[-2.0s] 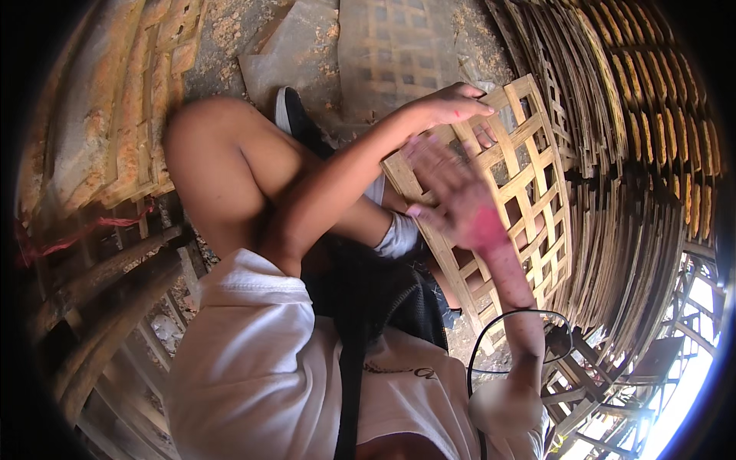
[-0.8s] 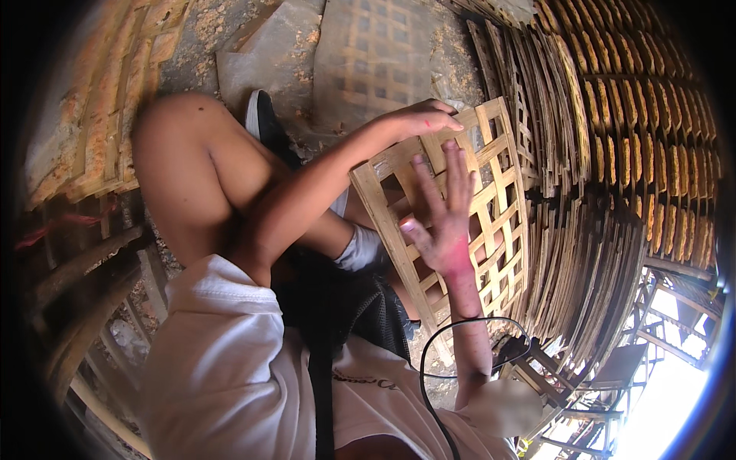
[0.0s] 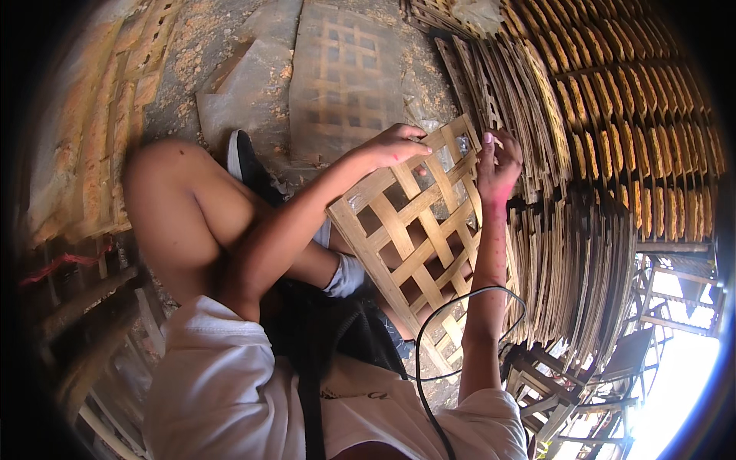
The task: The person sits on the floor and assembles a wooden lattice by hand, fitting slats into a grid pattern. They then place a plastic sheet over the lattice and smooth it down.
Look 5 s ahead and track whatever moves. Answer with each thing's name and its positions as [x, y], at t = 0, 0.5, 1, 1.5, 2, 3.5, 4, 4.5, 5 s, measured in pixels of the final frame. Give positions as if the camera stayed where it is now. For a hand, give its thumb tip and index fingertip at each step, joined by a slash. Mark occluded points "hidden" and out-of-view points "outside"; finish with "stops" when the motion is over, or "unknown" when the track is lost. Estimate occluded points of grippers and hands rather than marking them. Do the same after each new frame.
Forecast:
woven bamboo lattice tray: [428, 236] [427, 235] [438, 234] [442, 233] [444, 234] [430, 241] [435, 239] stops
right hand: [482, 135]/[480, 136] [498, 135]/[498, 126] [342, 260]/[357, 194] [345, 248]/[354, 214] [358, 230]/[350, 209] [448, 194]/[449, 201] [419, 199]/[416, 181] [369, 209]/[366, 191] [375, 203]/[379, 199]

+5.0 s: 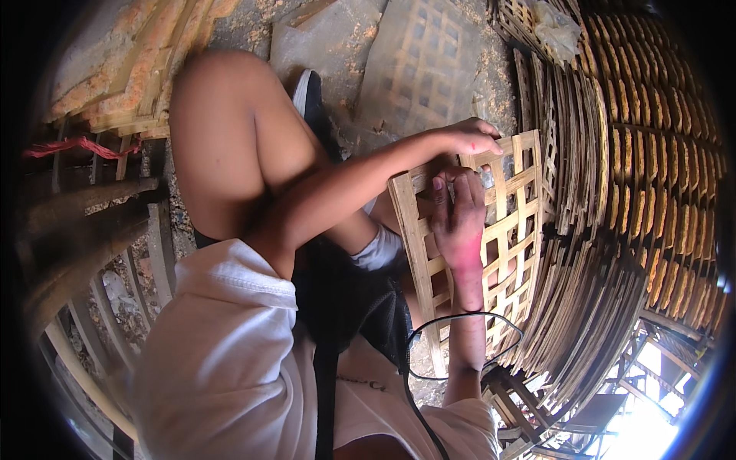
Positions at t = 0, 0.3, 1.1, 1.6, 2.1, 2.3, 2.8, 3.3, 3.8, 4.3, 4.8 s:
left hand: [500, 153]/[499, 145] [501, 152]/[500, 147] [497, 154]/[494, 148] [500, 154]/[498, 145] [501, 154]/[498, 143] [501, 155]/[498, 146] [502, 157]/[499, 148] [504, 156]/[500, 144] [503, 158]/[500, 146] [509, 159]/[503, 141] [510, 166]/[509, 153]
right hand: [435, 184]/[440, 181] [423, 200]/[421, 182] [417, 195]/[420, 185] [453, 191]/[457, 191] [434, 187]/[433, 174] [425, 186]/[422, 171] [424, 188]/[423, 175] [427, 195]/[425, 175] [426, 194]/[423, 176] [431, 198]/[432, 173] [441, 191]/[446, 179]

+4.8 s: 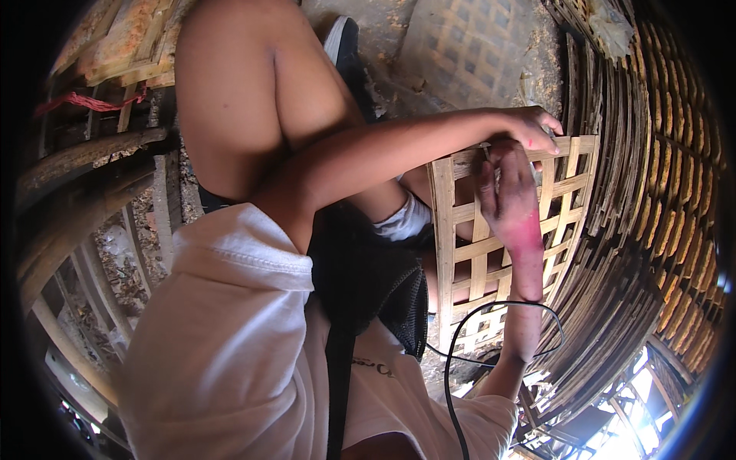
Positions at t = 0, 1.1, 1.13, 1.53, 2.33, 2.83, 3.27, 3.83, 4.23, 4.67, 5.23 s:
woven bamboo lattice tray: [515, 232] [515, 237] [515, 237] [514, 233] [513, 232] [515, 232] [515, 232] [513, 231] [509, 225] [512, 230] [595, 175]
left hand: [556, 154]/[556, 139] [559, 160]/[557, 142] [560, 160]/[558, 142] [558, 156]/[557, 142] [558, 156]/[556, 144] [558, 157]/[556, 142] [559, 156]/[556, 143] [556, 157]/[555, 145] [555, 154]/[546, 138] [486, 162]/[463, 165] [553, 37]/[540, 62]
right hand: [482, 167]/[490, 155] [471, 193]/[473, 183] [470, 192]/[471, 181] [475, 189]/[470, 174] [471, 190]/[465, 177] [473, 194]/[468, 180] [476, 193]/[472, 178] [466, 188]/[464, 177] [531, 210]/[535, 200] [580, 279]/[582, 275] [634, 263]/[637, 250]

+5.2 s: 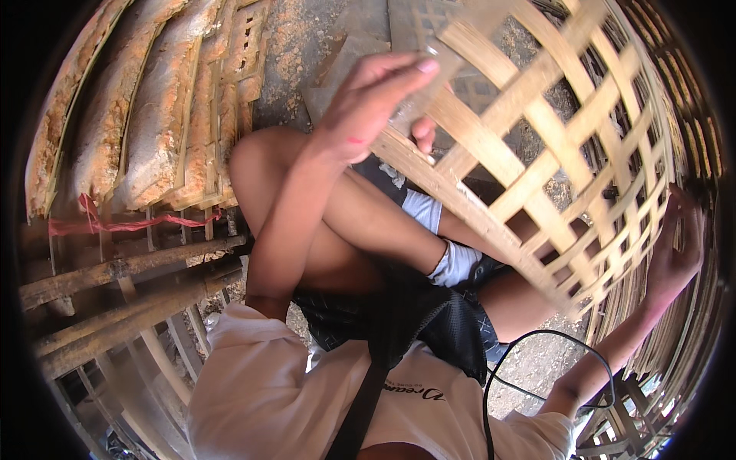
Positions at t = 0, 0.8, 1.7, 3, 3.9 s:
woven bamboo lattice tray: [554, 144] [502, 82] [474, 89] [481, 107] [488, 114]
left hand: [436, 66]/[453, 87] [414, 64]/[436, 90] [430, 102]/[439, 102] [451, 132]/[442, 134] [446, 147]/[451, 133]
right hand: [676, 202]/[673, 185] [482, 151]/[482, 145] [445, 159]/[448, 150] [446, 184]/[460, 168] [444, 191]/[456, 189]

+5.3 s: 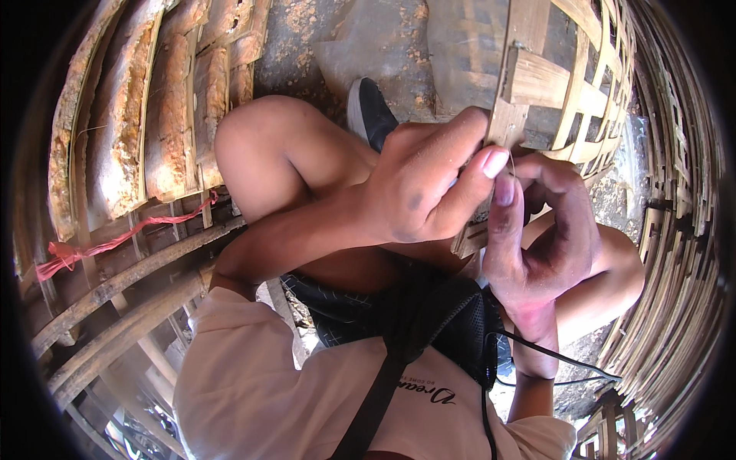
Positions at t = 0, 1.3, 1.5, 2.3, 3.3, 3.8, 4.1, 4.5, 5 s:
woven bamboo lattice tray: [566, 103] [561, 104] [560, 105] [566, 112] [569, 108] [571, 111] [588, 122] [569, 114] [572, 118]
left hand: [500, 153]/[489, 147] [503, 138]/[488, 134] [504, 144]/[493, 133] [505, 150]/[500, 134] [494, 142]/[510, 120] [494, 159]/[511, 137] [498, 165]/[518, 143] [497, 155]/[512, 133] [496, 159]/[513, 136]
right hand: [497, 175]/[512, 174] [497, 208]/[513, 187] [494, 210]/[509, 197] [580, 181]/[584, 186] [494, 204]/[508, 202] [504, 209]/[511, 208] [531, 205]/[540, 195] [515, 214]/[526, 209] [511, 217]/[516, 208]

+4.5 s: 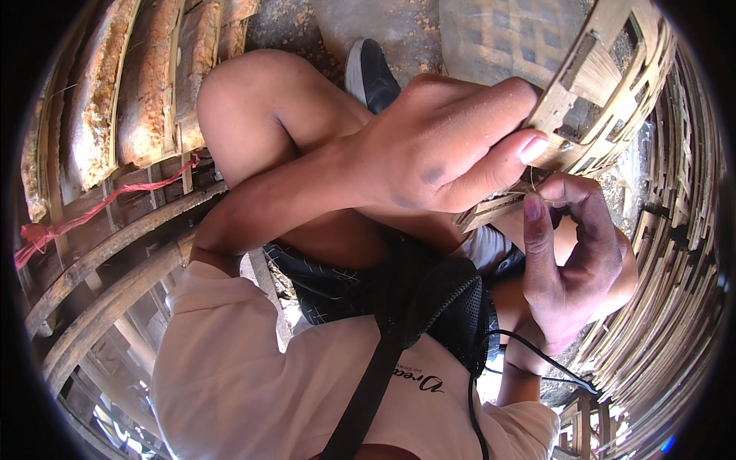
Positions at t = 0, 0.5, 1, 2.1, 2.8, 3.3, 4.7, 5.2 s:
left hand: [522, 131]/[537, 111] [521, 136]/[538, 115] [541, 153]/[530, 134] [523, 138]/[540, 119] [520, 140]/[542, 120] [525, 130]/[540, 111] [527, 134]/[544, 115] [527, 136]/[548, 119]
right hand: [529, 199]/[541, 195] [525, 202]/[533, 192] [512, 203]/[517, 184] [527, 207]/[535, 195] [481, 218]/[509, 210] [546, 196]/[553, 203] [529, 196]/[529, 188] [524, 197]/[524, 188]

